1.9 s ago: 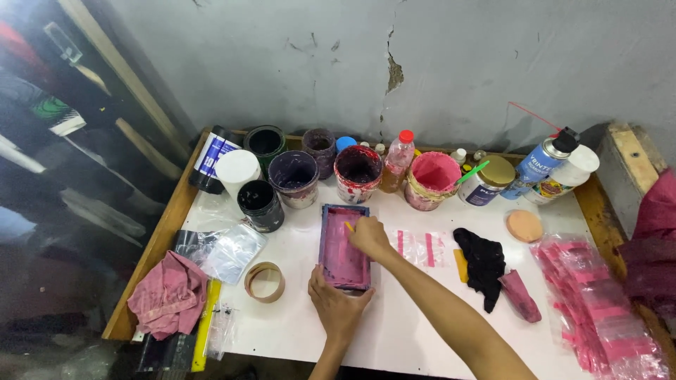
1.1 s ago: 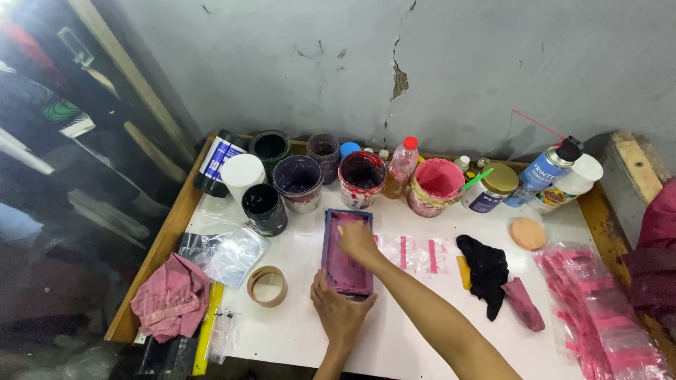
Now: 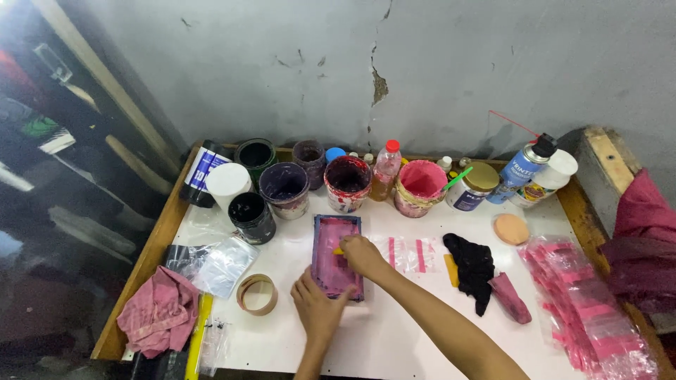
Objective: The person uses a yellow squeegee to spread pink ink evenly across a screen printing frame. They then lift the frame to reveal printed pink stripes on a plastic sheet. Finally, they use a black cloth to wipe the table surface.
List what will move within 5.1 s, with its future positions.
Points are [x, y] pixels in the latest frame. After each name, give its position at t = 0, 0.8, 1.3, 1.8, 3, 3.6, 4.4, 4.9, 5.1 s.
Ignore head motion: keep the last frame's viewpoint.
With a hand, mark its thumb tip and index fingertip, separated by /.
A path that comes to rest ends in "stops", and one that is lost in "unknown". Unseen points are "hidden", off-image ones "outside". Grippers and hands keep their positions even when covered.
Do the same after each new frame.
yellow squeegee: [340, 251] [337, 251] [336, 274] [335, 229] [325, 225] [324, 233] [324, 274] [332, 241] [331, 222]
left hand: [356, 288]/[309, 269] [312, 249]/[316, 235] stops
right hand: [351, 253]/[348, 254] [340, 254]/[343, 255] [343, 280]/[349, 281] [337, 231]/[338, 237] [328, 223]/[326, 227] [331, 232]/[328, 235] [329, 272]/[326, 274] [340, 245]/[333, 246] [336, 223]/[334, 226]

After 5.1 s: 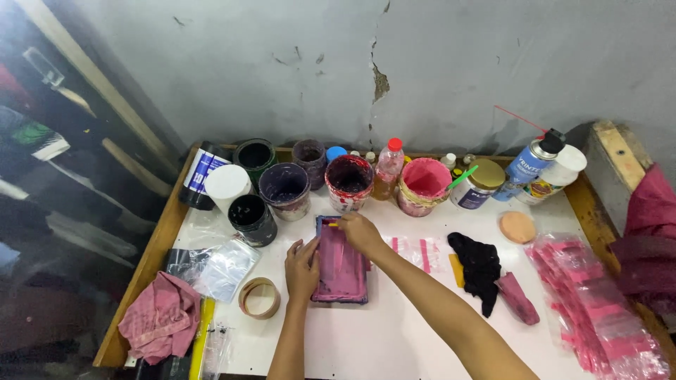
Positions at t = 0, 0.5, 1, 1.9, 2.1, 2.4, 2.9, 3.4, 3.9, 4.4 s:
yellow squeegee: [334, 224] [336, 257] [337, 235] [341, 273] [340, 283] [338, 285] [335, 274] [343, 237] [329, 254] [333, 256]
right hand: [339, 225]/[336, 228] [344, 260]/[337, 259] [347, 240]/[345, 246] [354, 282]/[341, 273] [355, 292]/[341, 285] [344, 291]/[342, 290] [344, 282]/[339, 278] [345, 242]/[344, 241] [336, 262]/[340, 262] [345, 263]/[342, 260]

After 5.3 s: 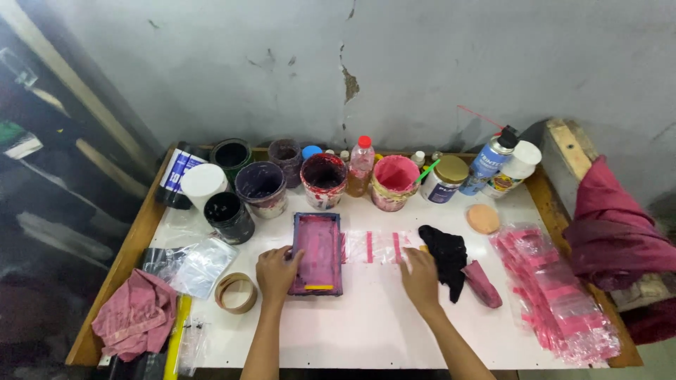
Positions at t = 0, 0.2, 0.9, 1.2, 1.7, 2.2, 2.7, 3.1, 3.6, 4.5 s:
screen printing frame: [316, 253] [318, 254] [316, 251] [315, 251] [310, 247] [269, 271] [247, 283] [241, 284] stops
clear plastic sheet with pink stripes: [372, 247] [372, 247] [372, 247] [372, 247] [372, 247] [372, 247] [372, 247] [372, 247] [372, 247] [358, 248]
left hand: [302, 253]/[289, 249] [300, 255]/[290, 253] [294, 252]/[288, 248] [293, 251]/[288, 249] [287, 250]/[280, 247] [242, 275]/[235, 273] [217, 286]/[212, 286] [211, 287]/[206, 287] [276, 260]/[265, 251] [306, 235]/[302, 236]
right hand: [396, 260]/[401, 249] [411, 269]/[422, 249] [407, 275]/[417, 255] [408, 275]/[417, 254] [412, 272]/[417, 254] [322, 300]/[319, 279] [272, 317]/[272, 295] [263, 321]/[267, 293] [331, 279]/[328, 270] [406, 241]/[410, 242]

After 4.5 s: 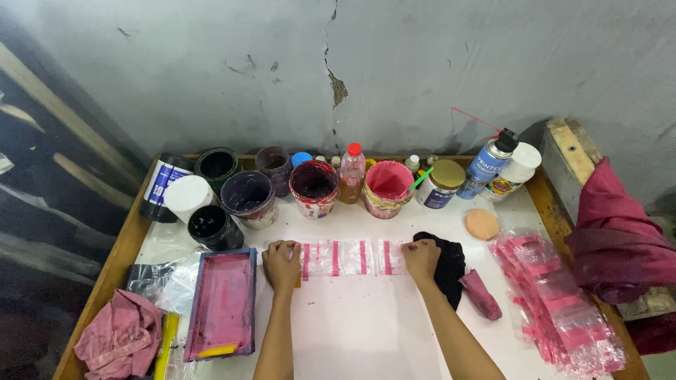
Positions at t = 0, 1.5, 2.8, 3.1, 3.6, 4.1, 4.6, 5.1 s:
clear plastic sheet with pink stripes: [353, 258] [406, 259] [556, 295] [557, 294] [557, 290] [537, 288] stops
black cloth: [447, 263] [447, 263] [447, 263] [447, 263] [447, 263] [447, 263] [393, 240] [351, 268]
small folded pink rag: [481, 294] [481, 294] [481, 294] [481, 294] [481, 294] [481, 294] [481, 294] [402, 280]
left hand: [299, 246]/[295, 246] [349, 229]/[349, 228] [531, 225]/[532, 227] [533, 227]/[534, 225] [530, 224]/[529, 224] [453, 225]/[455, 222] [337, 273]/[339, 267] [343, 277]/[345, 268]
right hand: [403, 248]/[407, 249] [473, 271]/[478, 265] [606, 351]/[627, 346] [604, 352]/[620, 348] [597, 351]/[612, 349] [555, 316]/[571, 305] [398, 250]/[394, 241] [350, 272]/[359, 277]

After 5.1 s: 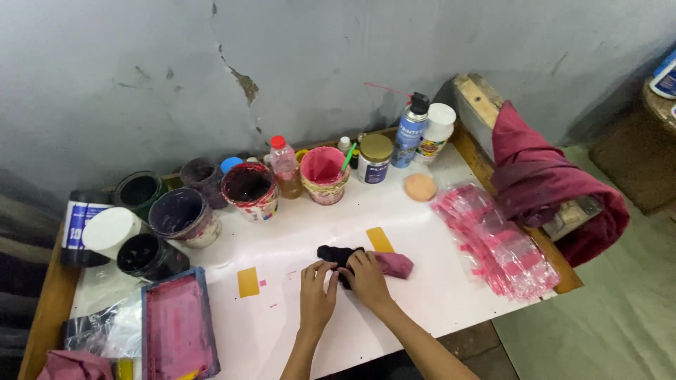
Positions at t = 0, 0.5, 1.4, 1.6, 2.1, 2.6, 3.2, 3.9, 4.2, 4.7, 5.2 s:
black cloth: [341, 262] [325, 257] [290, 264] [287, 266] [332, 271] [347, 243] [284, 271] [282, 281] [327, 253] [351, 249] [305, 250]
small folded pink rag: [394, 265] [375, 282] [338, 262] [338, 269] [386, 278] [388, 258] [334, 260] [327, 280] [318, 283] [328, 254] [274, 260]
left hand: [335, 274]/[335, 264] [288, 276]/[285, 267] [272, 283]/[267, 273] [269, 284]/[266, 273] stops
right hand: [340, 267]/[350, 270] [317, 267]/[315, 244] [274, 266]/[265, 249] [271, 273]/[264, 253] [325, 279]/[314, 261] [333, 237]/[334, 214] [270, 275]/[257, 260] [276, 264]/[266, 260] [333, 239]/[327, 232] [330, 251]/[331, 225] [279, 263]/[278, 240]

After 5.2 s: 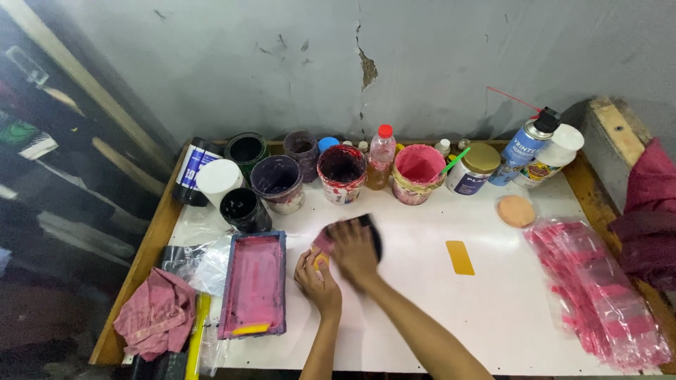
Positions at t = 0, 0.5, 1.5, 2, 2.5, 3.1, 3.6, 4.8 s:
black cloth: [357, 239] [458, 242] [386, 276] [463, 239] [381, 249] [436, 264] [411, 284] [331, 234]
small folded pink rag: [326, 242] [429, 232] [355, 279] [432, 225] [351, 255] [407, 251] [375, 285] [302, 246]
right hand: [330, 246]/[331, 225] [426, 237]/[440, 221] [354, 289]/[351, 268] [428, 231]/[438, 217] [351, 263]/[352, 243] [408, 260]/[413, 242] [376, 297]/[380, 272] [306, 252]/[300, 233]

